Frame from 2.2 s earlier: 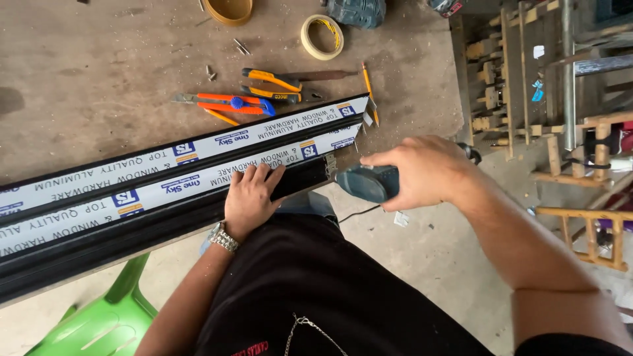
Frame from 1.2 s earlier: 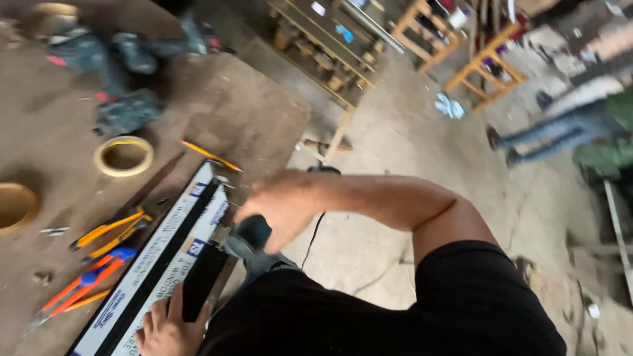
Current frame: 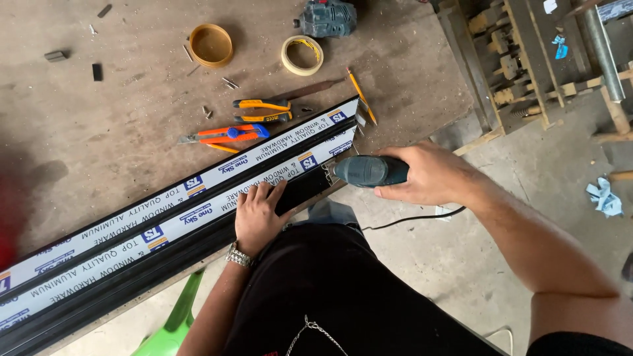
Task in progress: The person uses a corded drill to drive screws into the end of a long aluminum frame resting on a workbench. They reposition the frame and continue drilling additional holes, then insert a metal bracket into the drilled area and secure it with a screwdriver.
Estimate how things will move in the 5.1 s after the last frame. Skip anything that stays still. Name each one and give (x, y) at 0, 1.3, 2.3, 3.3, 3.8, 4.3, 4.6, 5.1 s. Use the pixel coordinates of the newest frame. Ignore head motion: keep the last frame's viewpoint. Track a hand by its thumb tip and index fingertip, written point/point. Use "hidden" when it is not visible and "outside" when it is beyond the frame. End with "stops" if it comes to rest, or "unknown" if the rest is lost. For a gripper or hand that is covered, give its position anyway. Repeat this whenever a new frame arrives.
corded drill: (374, 170) (346, 157) (339, 150) (436, 62) (412, 72) stops
flat metal file: (312, 89) (312, 89) (312, 89) (312, 89) (312, 89) (314, 77) (400, 127) (379, 153)
black aluminum profile: (168, 260) (168, 259) (168, 257) (200, 246) (208, 242) (194, 252) (193, 257) (199, 260)
left hand: (292, 213)/(283, 183) (293, 212)/(282, 183) (292, 212)/(283, 182) (307, 209)/(287, 181) (333, 192)/(313, 169) (331, 193)/(311, 169) (337, 192)/(316, 166) (337, 198)/(319, 168)
right hand: (375, 194)/(374, 166) (346, 176)/(361, 165) (347, 174)/(344, 154) (420, 80)/(452, 53) (313, 96)/(310, 86) (339, 87)/(335, 79) (412, 115)/(408, 119) (398, 143)/(395, 145)

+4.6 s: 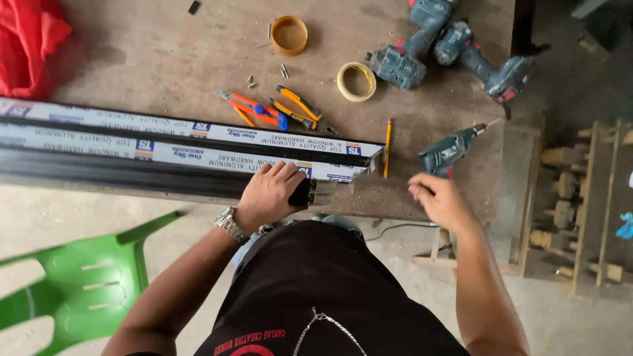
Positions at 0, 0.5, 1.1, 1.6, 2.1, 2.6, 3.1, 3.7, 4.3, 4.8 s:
flat metal file: (391, 186) (351, 192) (324, 182) (321, 187) (355, 194) (327, 193) (348, 207) (393, 214) (238, 165) (216, 199)
black aluminum profile: (148, 179) (147, 181) (151, 180) (153, 178) (160, 179) (156, 187) (158, 181) (154, 186) (82, 171) (46, 192)
left hand: (307, 210)/(303, 177) (299, 213)/(299, 176) (297, 209)/(302, 173) (296, 210)/(296, 172) (295, 211)/(296, 175) (295, 219)/(295, 183) (292, 208)/(290, 173) (287, 217)/(290, 183) (44, 155)/(18, 183) outside
right hand: (411, 184)/(406, 186) (377, 196)/(375, 198) (343, 185)/(349, 181) (332, 202)/(332, 198) (381, 201)/(379, 199) (342, 200)/(354, 203) (378, 214)/(393, 217) (414, 220)/(425, 225) (257, 209)/(275, 173) (231, 229)/(247, 194)

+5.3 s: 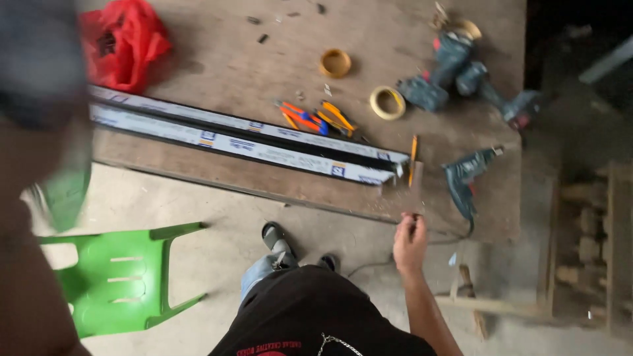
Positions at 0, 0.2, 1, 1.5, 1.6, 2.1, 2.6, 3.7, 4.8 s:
flat metal file: (416, 190) (463, 227) (371, 206) (369, 191) (374, 190) (383, 196) (368, 193) (403, 183) (386, 189)
black aluminum profile: (44, 69) (224, 167) (207, 164) (219, 165) (217, 166) (216, 161) (220, 160) (218, 156) (214, 153)
left hand: (115, 101)/(73, 40) (243, 191)/(240, 146) (316, 211)/(328, 184) (331, 207)/(338, 178) (330, 208)/(338, 180) (320, 197)/(331, 167) (325, 201)/(335, 168) (317, 190)/(323, 159) (310, 185)/(317, 152)
right hand: (408, 218)/(400, 221) (446, 244)/(432, 250) (392, 218)/(398, 221) (379, 198)/(377, 202) (390, 195)/(389, 200) (409, 201)/(411, 207) (380, 201)/(382, 205) (422, 199)/(419, 195) (417, 206)/(412, 203)

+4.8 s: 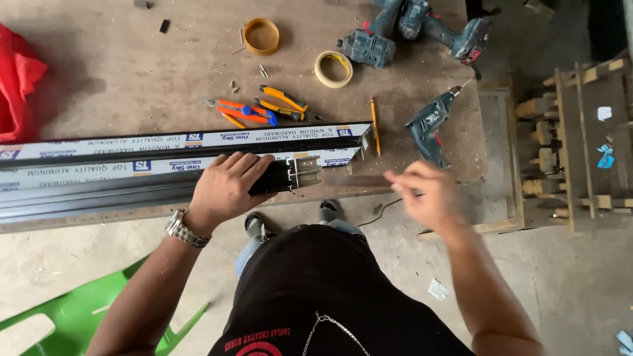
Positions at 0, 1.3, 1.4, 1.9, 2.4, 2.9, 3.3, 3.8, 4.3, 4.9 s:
flat metal file: (358, 181) (315, 165) (318, 162) (376, 133) (374, 130) (313, 179) (388, 153) (332, 93) stops
black aluminum profile: (153, 195) (152, 196) (153, 197) (141, 187) (144, 187) (154, 188) (144, 202) (78, 204) stops
mitered aluminum profile with white film: (178, 165) (178, 165) (178, 165) (178, 165) (178, 165) (178, 165) (178, 165) (33, 176) (20, 179) (115, 164)
mitered aluminum profile with white film: (183, 141) (183, 141) (183, 141) (183, 141) (183, 141) (183, 141) (183, 141) (21, 152) (10, 160) (112, 144)
left hand: (276, 194)/(272, 156) (282, 201)/(278, 164) (279, 202)/(276, 163) (265, 194)/(259, 154) (266, 191)/(262, 152) (264, 193)/(266, 155) (271, 213)/(275, 182) (157, 176)/(134, 137) (118, 150)/(115, 134) (172, 171)/(173, 163)
right hand: (393, 185)/(388, 183) (324, 160)/(322, 164) (332, 157)/(332, 160) (404, 139)/(408, 139) (401, 142)/(398, 138) (325, 179)/(321, 184) (408, 162)/(407, 157) (312, 161)/(298, 126) (294, 146)/(293, 131) (324, 163)/(315, 145)

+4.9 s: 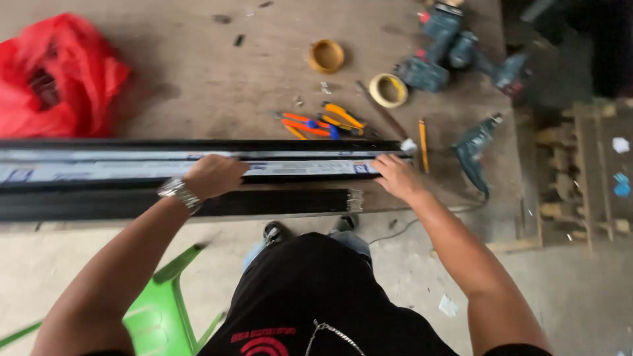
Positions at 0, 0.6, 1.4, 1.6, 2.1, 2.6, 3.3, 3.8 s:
black aluminum profile: (148, 204) (201, 206) (217, 168) (200, 92) outside (175, 35) (161, 35) (150, 36)
mitered aluminum profile with white film: (183, 172) (221, 174) (221, 174) (221, 174) (221, 174) (215, 179) (222, 185) (186, 194)
mitered aluminum profile with white film: (183, 152) (221, 156) stops
left hand: (236, 181)/(237, 173) (280, 220)/(284, 192) (272, 191)/(289, 153) (263, 140)/(294, 109) (179, 49)/(176, 12) (201, 71)/(189, 65) (210, 93)/(180, 57) (287, 213)/(286, 150)
right hand: (377, 181)/(371, 163) (378, 192)/(382, 185) (385, 189)/(387, 160) (372, 171)/(374, 141) (259, 128)/(275, 108) (328, 182)/(336, 159) (332, 186)/(345, 151) (303, 105)/(302, 86)

